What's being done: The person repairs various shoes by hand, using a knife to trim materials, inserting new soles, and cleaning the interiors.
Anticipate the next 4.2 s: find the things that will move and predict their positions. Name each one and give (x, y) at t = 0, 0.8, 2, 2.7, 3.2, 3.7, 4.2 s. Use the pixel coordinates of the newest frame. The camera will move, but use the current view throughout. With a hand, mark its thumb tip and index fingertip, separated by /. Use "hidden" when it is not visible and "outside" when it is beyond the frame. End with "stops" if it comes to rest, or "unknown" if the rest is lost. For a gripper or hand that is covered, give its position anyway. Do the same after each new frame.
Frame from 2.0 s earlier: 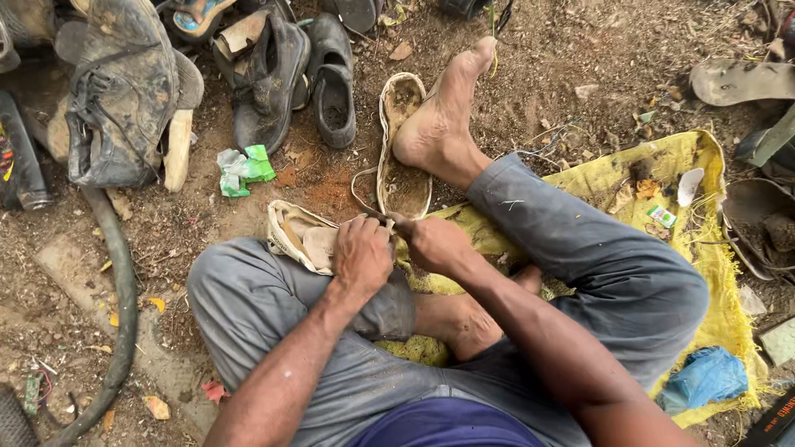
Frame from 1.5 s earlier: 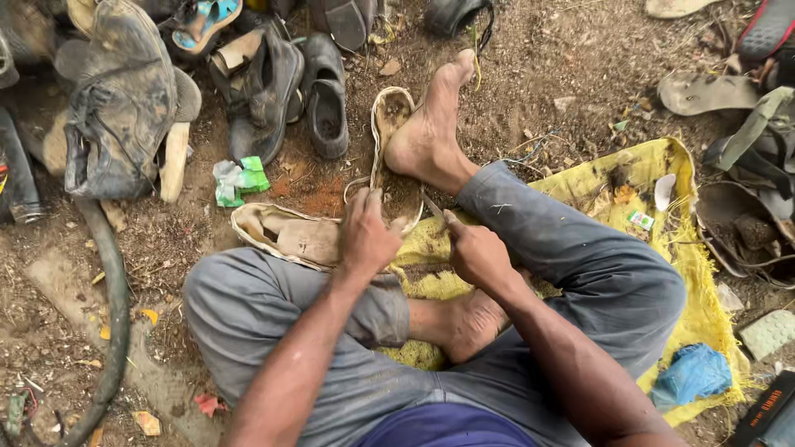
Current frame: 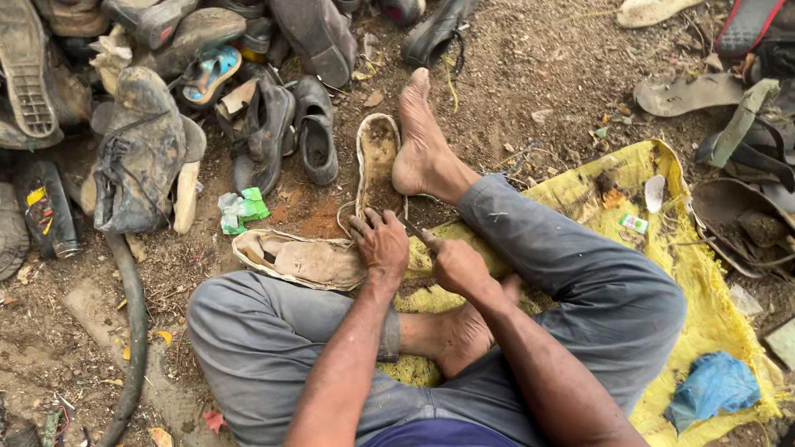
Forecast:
beige shoe upper: (301, 260) (324, 268) (656, 17) (693, 53) stops
white-rimmed shoe sole: (378, 171) (378, 171) (378, 171) (367, 193) outside hidden hidden
brown insole: (379, 180) (338, 217) hidden hidden hidden hidden hidden
yellow-handled knife: (420, 233) (428, 252) hidden (441, 243) (377, 246) (355, 237) (357, 234)
dusty black lace-up shoe: (139, 151) (139, 151) (139, 151) (139, 151) (139, 151) (141, 142) (268, 176)
left hand: (396, 220)/(385, 219) (274, 258)/(286, 240) (638, 52)/(656, 15) (350, 227)/(340, 233) outside (152, 204)/(111, 204) (259, 230)/(256, 230)
right hand: (440, 257)/(428, 243) (438, 262)/(424, 242) (450, 268)/(444, 264) (445, 259)/(439, 238) (403, 252)/(400, 230) (382, 250)/(385, 227) (387, 252)/(388, 223)

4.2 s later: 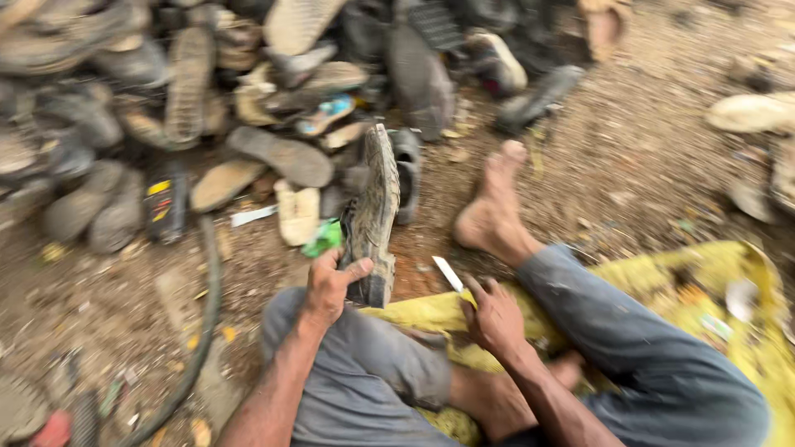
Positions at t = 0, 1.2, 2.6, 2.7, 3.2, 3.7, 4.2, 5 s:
yellow-handled knife: (456, 283) hidden (477, 301) stops
dusty black lace-up shoe: (371, 214) (440, 286) (459, 260) (443, 261) (381, 263) (422, 256) (436, 257) outside
left hand: (368, 263)/(362, 261) (462, 303)/(423, 250) (396, 257)/(387, 234) (367, 262)/(377, 235) (336, 225)/(341, 210) (401, 226)/(395, 220) (440, 298)/(429, 248) (391, 221)/(388, 217)
right hand: (465, 304)/(469, 276) (475, 295)/(452, 272) (559, 238)/(536, 239) (541, 247)/(521, 249) (460, 285)/(470, 263) (416, 287)/(434, 239) (440, 290)/(480, 219) (549, 141)/(559, 145)

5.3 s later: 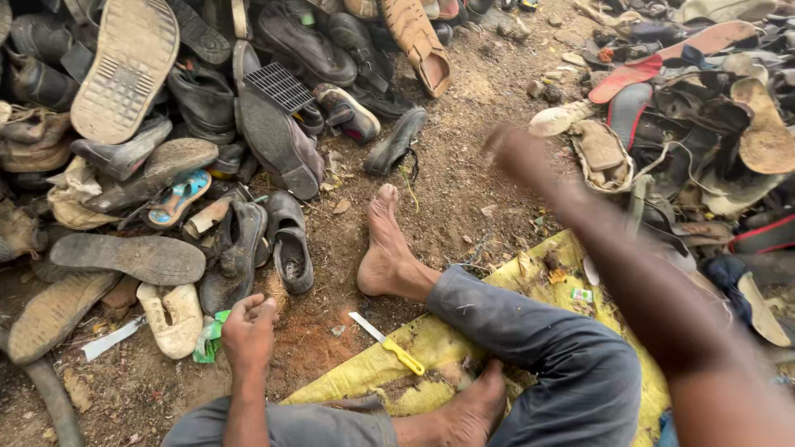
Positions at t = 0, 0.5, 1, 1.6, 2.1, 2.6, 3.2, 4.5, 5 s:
yellow-handled knife: (388, 343) (385, 343) (407, 332) (398, 371) (384, 362) (403, 331) (318, 351) (293, 347) (278, 346)
small black strap shoe: (289, 242) (289, 242) (289, 242) (281, 243) (323, 307) (287, 317) (285, 315) (260, 309) (260, 306)
left hand: (271, 301)/(261, 297) (303, 315)/(292, 310) (307, 325)/(298, 323) (318, 262)/(305, 268) (311, 325)/(305, 324) (293, 326)/(294, 332) (296, 317)/(294, 323) (265, 327)/(253, 336) (264, 325)/(255, 332)
right hand: (399, 218)/(408, 207) (420, 374)/(419, 354) (435, 357)/(431, 344) (413, 381)/(407, 375) (400, 374)/(395, 367) (415, 325)/(410, 330) (335, 345)/(333, 351) (306, 353)/(310, 355) (281, 354)/(283, 365)

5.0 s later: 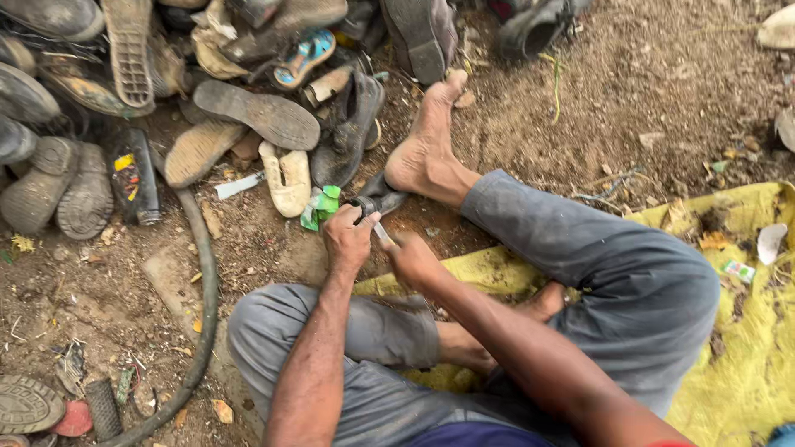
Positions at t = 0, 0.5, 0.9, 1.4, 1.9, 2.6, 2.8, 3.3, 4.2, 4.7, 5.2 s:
yellow-handled knife: (384, 236) (388, 263) (404, 266) (421, 316) (419, 291) (446, 307) (453, 292) (471, 289) (403, 244) (395, 259) (408, 238)
small black strap shoe: (376, 199) (381, 207) (397, 223) (414, 238) (410, 244) (408, 245) (413, 238) (368, 217) (352, 210) (354, 216) (364, 224)
left hand: (376, 215)/(366, 218) (379, 244)/(364, 237) (406, 241)/(395, 245) (416, 236)/(408, 255) (398, 234)/(408, 241) (405, 281)/(409, 278) (420, 262)/(422, 260) (419, 211)/(413, 210) (388, 198)/(388, 195) (396, 215)/(383, 215) (397, 227)/(389, 221)
right hand: (384, 244)/(384, 253) (388, 265)/(388, 271) (404, 276)/(410, 277) (418, 329)/(424, 332) (410, 296)/(408, 306) (439, 322)/(442, 340) (454, 309)/(460, 325) (465, 292)/(466, 304) (404, 256)/(404, 254) (393, 263)/(393, 261) (411, 246)/(416, 243)

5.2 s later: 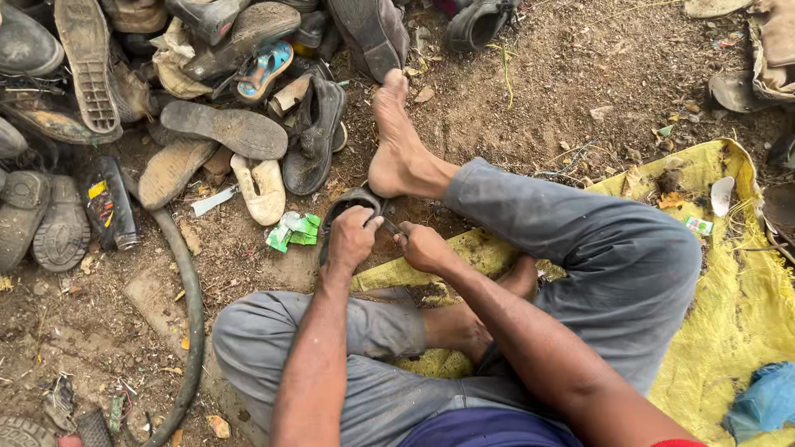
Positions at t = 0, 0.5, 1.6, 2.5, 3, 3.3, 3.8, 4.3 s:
yellow-handled knife: (394, 228) (382, 234) (391, 253) (392, 305) (398, 244) (365, 230) (363, 250) (375, 235)
small black strap shoe: (348, 217) (340, 219) (365, 212) (375, 227) (345, 222) (342, 225) (316, 232) (292, 245)
left hand: (380, 218)/(373, 213) (368, 209)/(362, 209) (383, 239)/(374, 235) (372, 226)/(379, 226) (367, 238)/(345, 244) (358, 234)/(344, 248) (333, 238)/(328, 256) (329, 250)/(313, 263)
right hand: (397, 235)/(402, 232) (387, 241)/(392, 241) (394, 255)/(396, 271) (388, 306)/(392, 323) (409, 262)/(404, 241) (372, 238)/(361, 219) (362, 264)/(354, 255) (371, 259)/(375, 236)

